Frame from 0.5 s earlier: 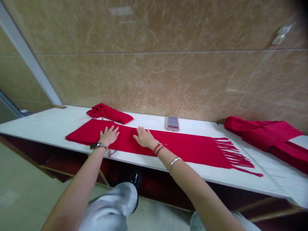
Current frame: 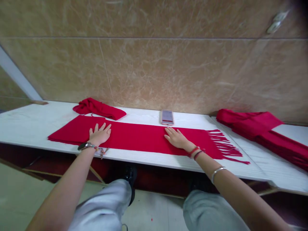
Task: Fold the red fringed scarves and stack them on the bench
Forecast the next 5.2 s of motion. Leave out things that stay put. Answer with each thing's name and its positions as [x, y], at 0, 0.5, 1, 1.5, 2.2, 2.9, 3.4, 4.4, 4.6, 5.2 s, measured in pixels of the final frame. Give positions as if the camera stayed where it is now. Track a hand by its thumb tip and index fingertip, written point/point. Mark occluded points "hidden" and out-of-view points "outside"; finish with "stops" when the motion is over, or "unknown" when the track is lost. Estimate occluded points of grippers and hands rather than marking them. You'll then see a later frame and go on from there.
red fringed scarf: [139, 137] [141, 136] [144, 136] [145, 136] [145, 138] [142, 137] [143, 139] [145, 144] stops
left hand: [110, 130]/[109, 124] [142, 130]/[142, 125] [143, 133]/[143, 127] [160, 137]/[160, 130] [150, 125]/[151, 123] [143, 126]/[144, 125] [139, 129]/[140, 129] [132, 147]/[135, 151] [132, 146]/[135, 149] [140, 148]/[139, 151]
right hand: [166, 137]/[164, 131] [160, 142]/[161, 132] [222, 153]/[215, 148] unknown

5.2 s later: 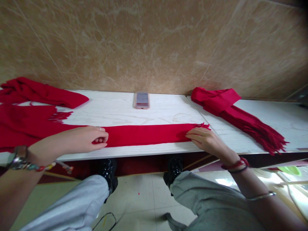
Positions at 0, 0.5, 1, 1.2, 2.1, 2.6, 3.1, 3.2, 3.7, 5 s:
red fringed scarf: [111, 136] [113, 135] [116, 132] [118, 133] [114, 131] [113, 131] [113, 131] [113, 131] [115, 131] [99, 132]
left hand: [105, 143]/[105, 146] [148, 140]/[156, 134] [159, 137]/[164, 128] [165, 136]/[168, 125] [160, 132]/[163, 123] [161, 132]/[164, 122] [160, 132]/[164, 122] [161, 132]/[163, 122] [163, 132]/[165, 122] [132, 136]/[135, 125]
right hand: [191, 138]/[185, 138] [198, 138]/[190, 140] [205, 133]/[196, 134] [189, 129]/[181, 123] [194, 132]/[192, 134] [196, 125]/[194, 127] [203, 130]/[201, 134] [200, 134]/[199, 137] [188, 131]/[183, 125] [147, 136]/[143, 133]

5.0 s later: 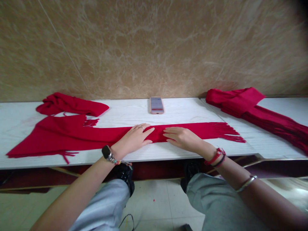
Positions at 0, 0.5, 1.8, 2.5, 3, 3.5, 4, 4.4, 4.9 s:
red fringed scarf: [123, 136] [123, 136] [125, 136] [125, 135] [121, 138] [129, 135] [139, 133] [136, 133] [136, 136]
left hand: [152, 140]/[154, 130] [143, 139]/[148, 139] [153, 140]/[154, 129] [153, 140]/[156, 131] [149, 140]/[148, 127] [140, 138]/[141, 126] [127, 134]/[134, 134] [121, 137]/[125, 138] [117, 142]/[124, 144]
right hand: [167, 139]/[163, 136] [174, 139]/[164, 136] [158, 136]/[158, 125] [206, 134]/[200, 130] [164, 139]/[159, 129] [187, 134]/[181, 124] [167, 137]/[161, 131] [166, 136]/[159, 135] [169, 142]/[161, 141]

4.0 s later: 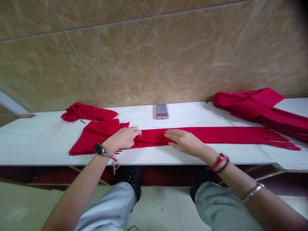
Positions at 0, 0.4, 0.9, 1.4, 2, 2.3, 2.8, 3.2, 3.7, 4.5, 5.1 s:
left hand: [133, 139]/[140, 139] [127, 141]/[131, 142] [124, 146]/[130, 147] [122, 147]/[130, 149] [154, 144]/[157, 134] [153, 143]/[158, 138] [153, 144]/[158, 137] [150, 144]/[146, 134] [154, 145]/[153, 133] [169, 137]/[168, 128] [179, 140]/[178, 130]
right hand: [170, 142]/[165, 136] [170, 141]/[163, 140] [172, 147]/[164, 145] [173, 149]/[164, 148] [158, 144]/[157, 133] [167, 143]/[165, 133] [169, 142]/[167, 135] [168, 143]/[166, 134] [158, 145]/[158, 133] [196, 137]/[192, 127] [248, 134]/[242, 129]

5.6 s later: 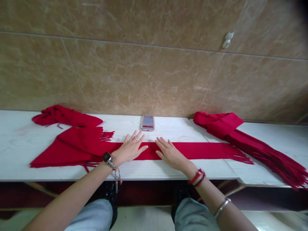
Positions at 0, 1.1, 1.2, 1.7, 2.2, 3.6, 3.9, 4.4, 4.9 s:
red fringed scarf: [123, 151] [119, 153] [119, 153] [119, 153] [120, 153] [121, 152] [122, 152] [119, 152] [114, 150]
left hand: [146, 147]/[144, 136] [119, 156]/[122, 157] [119, 156]/[121, 157] [119, 159]/[119, 159] [127, 156]/[131, 146] [56, 145]/[67, 146] [52, 151]/[64, 149] [94, 154]/[103, 146] [66, 151]/[75, 146]
right hand: [157, 152]/[154, 142] [131, 162]/[126, 153] [131, 162]/[125, 155] [133, 164]/[126, 161] [139, 158]/[136, 147] [129, 165]/[124, 155] [129, 165]/[124, 155] [133, 163]/[129, 153] [158, 153]/[153, 145]

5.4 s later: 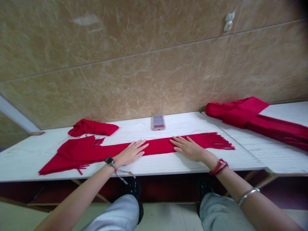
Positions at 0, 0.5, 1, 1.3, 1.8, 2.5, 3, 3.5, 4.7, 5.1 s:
red fringed scarf: [130, 150] [129, 150] [131, 149] [133, 149] [133, 149] [132, 148] [135, 141] [149, 144] [138, 145] [138, 146]
left hand: [145, 153]/[149, 145] [151, 148]/[154, 146] [168, 140]/[168, 137] [167, 139]/[170, 136] [166, 138]/[167, 137] [165, 137]/[163, 138] [185, 116]/[184, 116] [221, 122]/[219, 124] [130, 145]/[133, 138] [166, 150]/[169, 147]
right hand: [175, 149]/[170, 142] [178, 149]/[173, 146] [182, 148]/[176, 147] [190, 146]/[182, 143] [180, 151]/[178, 150] [173, 144]/[172, 145] [198, 128]/[188, 119] [231, 137]/[220, 125] unknown

